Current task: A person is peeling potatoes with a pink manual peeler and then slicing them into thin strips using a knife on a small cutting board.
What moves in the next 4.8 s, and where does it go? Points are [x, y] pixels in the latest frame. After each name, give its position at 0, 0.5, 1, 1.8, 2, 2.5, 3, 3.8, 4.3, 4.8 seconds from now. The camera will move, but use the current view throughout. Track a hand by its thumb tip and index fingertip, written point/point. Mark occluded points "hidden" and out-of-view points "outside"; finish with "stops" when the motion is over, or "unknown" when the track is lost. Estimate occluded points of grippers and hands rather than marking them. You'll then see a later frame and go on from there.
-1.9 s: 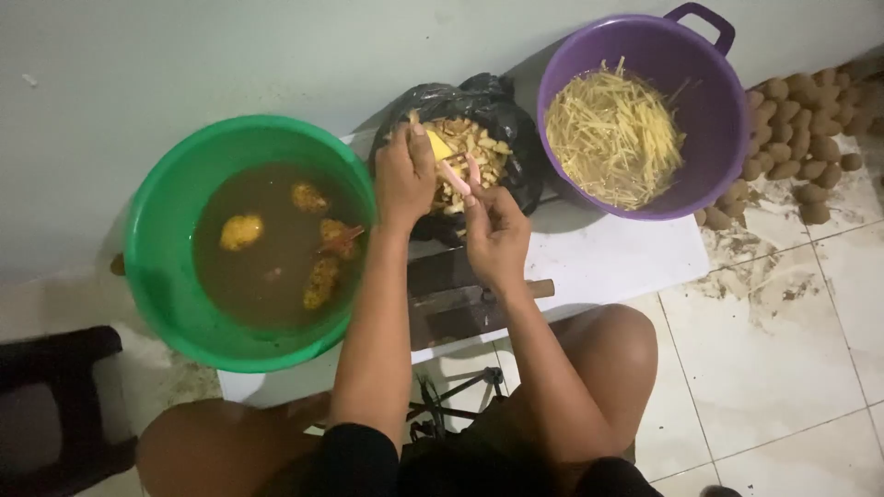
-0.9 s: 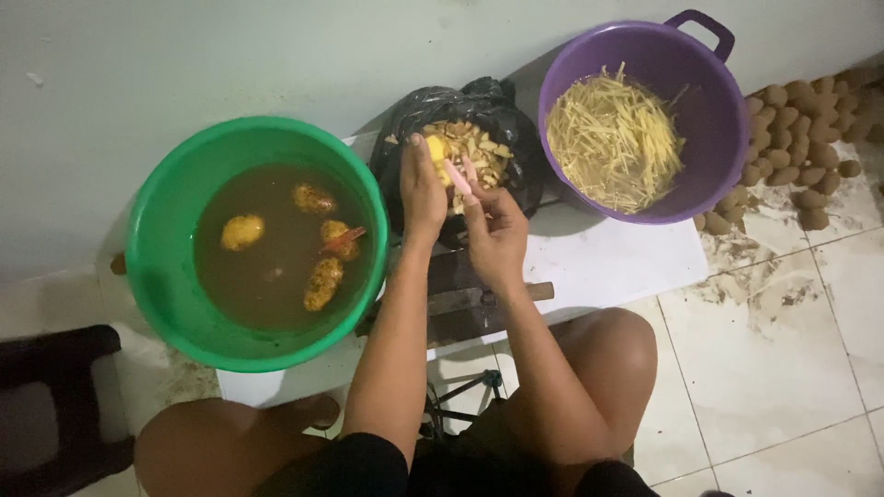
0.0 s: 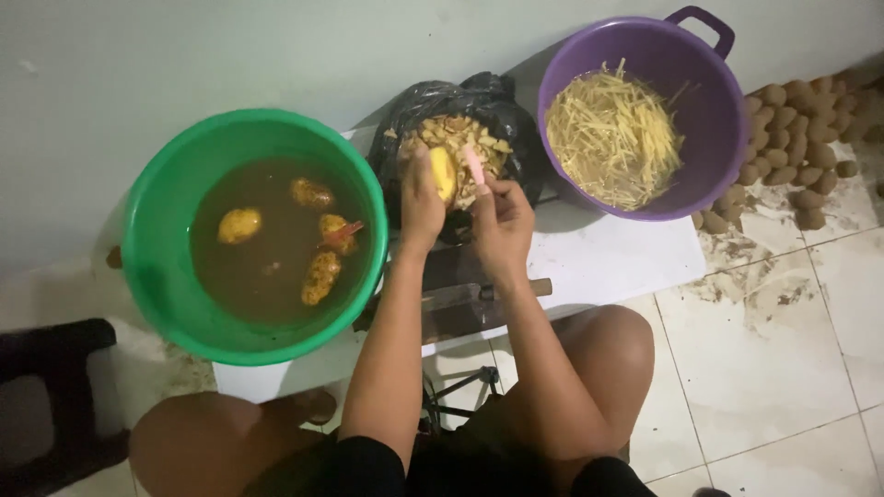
peeled yellow potato: [442, 174] [431, 156] [448, 175] [423, 151] [424, 150] [455, 182] [434, 179] [438, 177] [462, 203] [424, 160]
pink Y-shaped peeler: [479, 179] [456, 195] [467, 185] [455, 204] [457, 201] [466, 184] [479, 184] [453, 194] [478, 173] [472, 191]
left hand: [418, 145]/[435, 143] [408, 145]/[432, 139] [435, 153]/[437, 154] [394, 131]/[421, 132] [392, 128]/[424, 130] [442, 150]/[453, 148] [408, 144]/[440, 159] [412, 146]/[428, 142] [439, 163]/[464, 192] [392, 130]/[421, 143]
right hand: [484, 192]/[478, 192] [462, 203]/[455, 200] [470, 190]/[463, 192] [456, 212]/[449, 208] [458, 211]/[453, 209] [476, 195]/[471, 195] [485, 192]/[484, 198] [461, 202]/[456, 203] [488, 178]/[481, 188] [478, 195]/[475, 196]

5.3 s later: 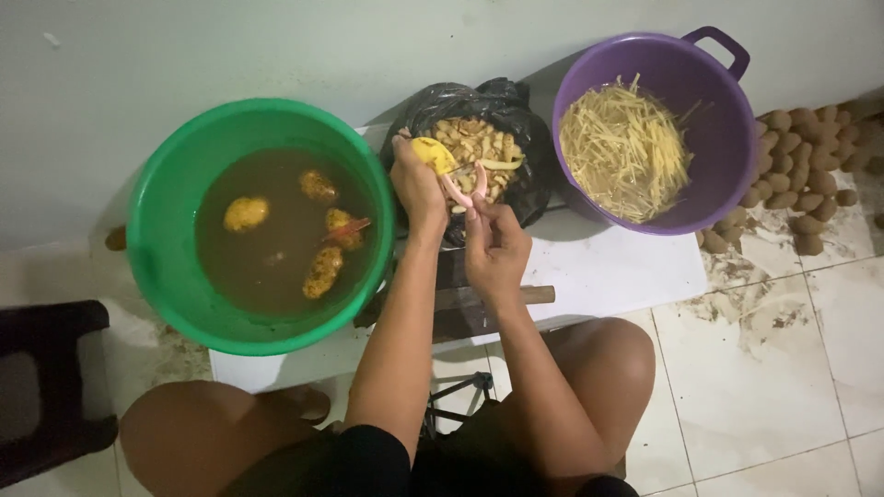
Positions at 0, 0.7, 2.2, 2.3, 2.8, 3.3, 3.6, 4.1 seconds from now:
peeled yellow potato: [434, 156] [447, 171] [452, 163] [450, 167] [438, 174] [454, 162] [458, 169] [454, 172]
pink Y-shaped peeler: [472, 202] [472, 190] [519, 176] [521, 179] [490, 189] [475, 197] [485, 191] [495, 169]
left hand: [403, 138]/[423, 132] [443, 153]/[429, 139] [447, 149]/[436, 114] [462, 167]/[434, 111] [408, 142]/[426, 140] [438, 145]/[454, 149] [447, 144]/[447, 163] [462, 178]/[448, 153]
right hand: [473, 213]/[470, 209] [478, 197]/[477, 198] [531, 179]/[525, 162] [536, 181]/[528, 169] [494, 199]/[499, 185] [479, 206]/[477, 208] [489, 200]/[486, 207] [502, 178]/[502, 188]

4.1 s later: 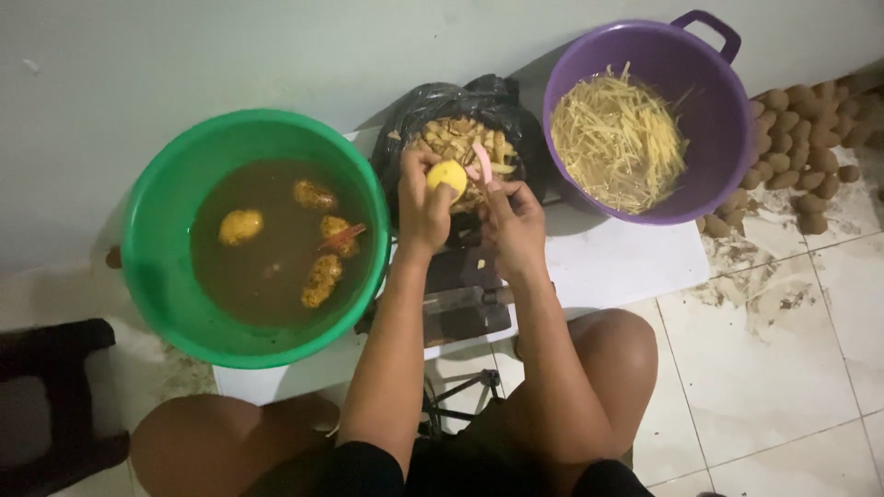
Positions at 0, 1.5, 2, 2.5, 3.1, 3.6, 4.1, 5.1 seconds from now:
peeled yellow potato: [446, 181] [463, 186] [431, 154] [431, 166] [442, 165] [423, 127] [411, 170] [411, 348]
pink Y-shaped peeler: [486, 175] [492, 171] [498, 188] [491, 185] [473, 202] [499, 195] [506, 194] [569, 271]
left hand: [453, 187]/[439, 162] [463, 209]/[460, 162] [416, 147]/[426, 143] [400, 141]/[419, 135] [417, 129]/[440, 141] [398, 90]/[419, 112] [384, 147]/[414, 158] [414, 351]/[403, 318]
right hand: [493, 184]/[494, 194] [504, 181]/[495, 189] [515, 186]/[501, 189] [502, 193]/[498, 189] [481, 209]/[479, 208] [495, 204]/[507, 192] [509, 216]/[521, 187] [555, 300]/[561, 278]

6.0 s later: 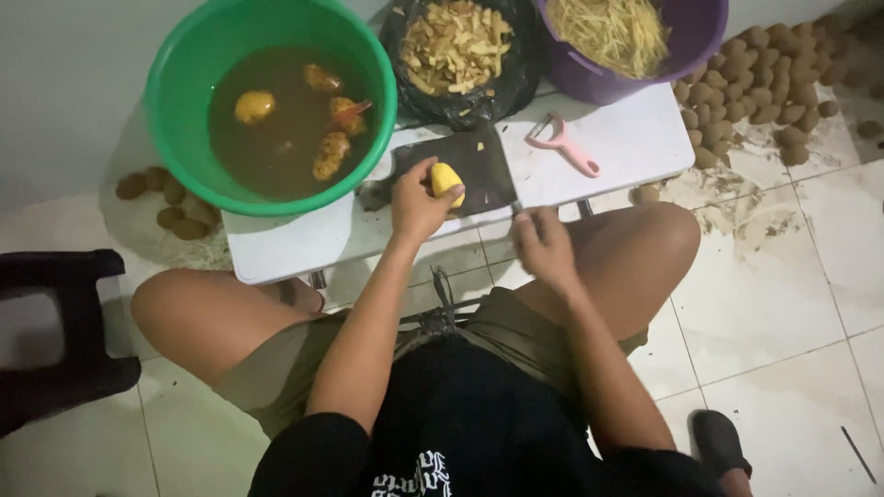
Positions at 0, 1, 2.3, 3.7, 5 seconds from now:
peeled yellow potato: [446, 184] [450, 177] [599, 44] [600, 57] [607, 46]
wooden-handled knife: [518, 207] [465, 211] [500, 185] stops
left hand: [462, 189]/[434, 162] [440, 173]/[433, 176] [594, 79]/[608, 28] [571, 67]/[574, 63] [597, 43]/[582, 40]
right hand: [521, 219]/[518, 220] [470, 241]/[479, 226] [654, 71]/[659, 61] [602, 70]/[605, 52] [595, 63]/[598, 38]

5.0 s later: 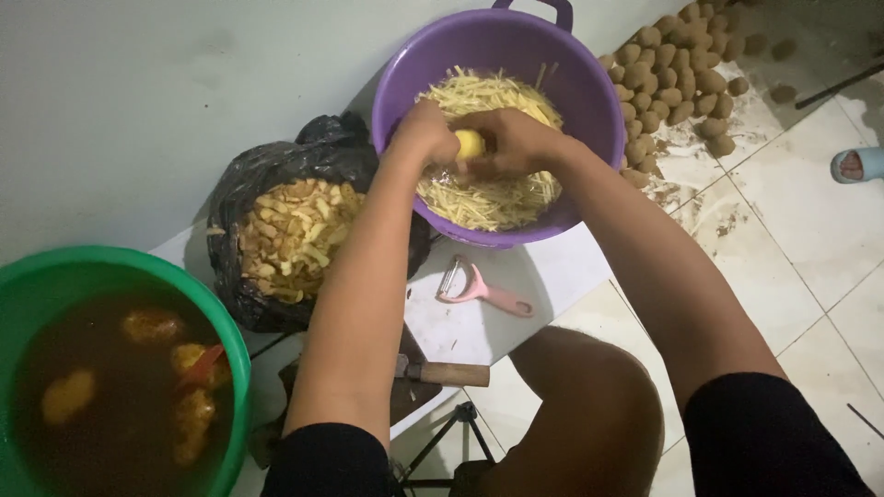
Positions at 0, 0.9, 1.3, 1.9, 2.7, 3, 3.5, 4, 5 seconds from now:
peeled yellow potato: [468, 144] [467, 136] [482, 140] [494, 144] [497, 122] [509, 138] [516, 125] [487, 130] [333, 385]
left hand: [455, 146]/[439, 139] [470, 147]/[437, 143] [452, 145]/[442, 129] [447, 175]/[455, 156] [450, 154]/[460, 134] [449, 165]/[472, 136] [454, 156]/[482, 124] [491, 155]/[483, 121] [340, 394]/[313, 365]
right hand: [463, 176]/[454, 138] [482, 155]/[474, 141] [487, 158]/[475, 128] [488, 145]/[494, 140] [504, 142]/[503, 106] [501, 155]/[518, 106] [511, 145]/[538, 93] [521, 137]/[526, 109] [418, 411]/[407, 381]

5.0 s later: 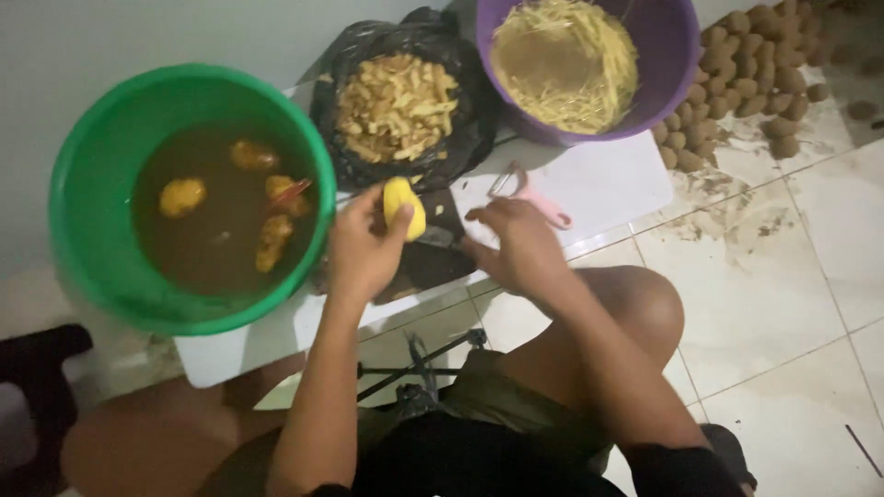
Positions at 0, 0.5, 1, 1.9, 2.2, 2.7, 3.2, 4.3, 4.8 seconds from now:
peeled yellow potato: [403, 207] [391, 257] [389, 251] [394, 250] [394, 251] [381, 252] [387, 253] [373, 246] [384, 241]
wooden-handled knife: [459, 243] [444, 253] [428, 275] [413, 284] [414, 286] [410, 279] [415, 266] stops
left hand: [411, 209]/[389, 189] [390, 254]/[374, 244] [379, 254]/[371, 244] [380, 255]/[383, 251] [379, 255]/[385, 255] [396, 261]/[373, 244] [376, 259]/[381, 242] [393, 250]/[365, 236] [383, 249]/[365, 229]
right hand: [469, 246]/[467, 219] [455, 285]/[464, 268] [445, 308]/[432, 315] [426, 309]/[426, 329] [423, 311]/[427, 333] [423, 298]/[418, 319] [426, 288]/[415, 308] stops

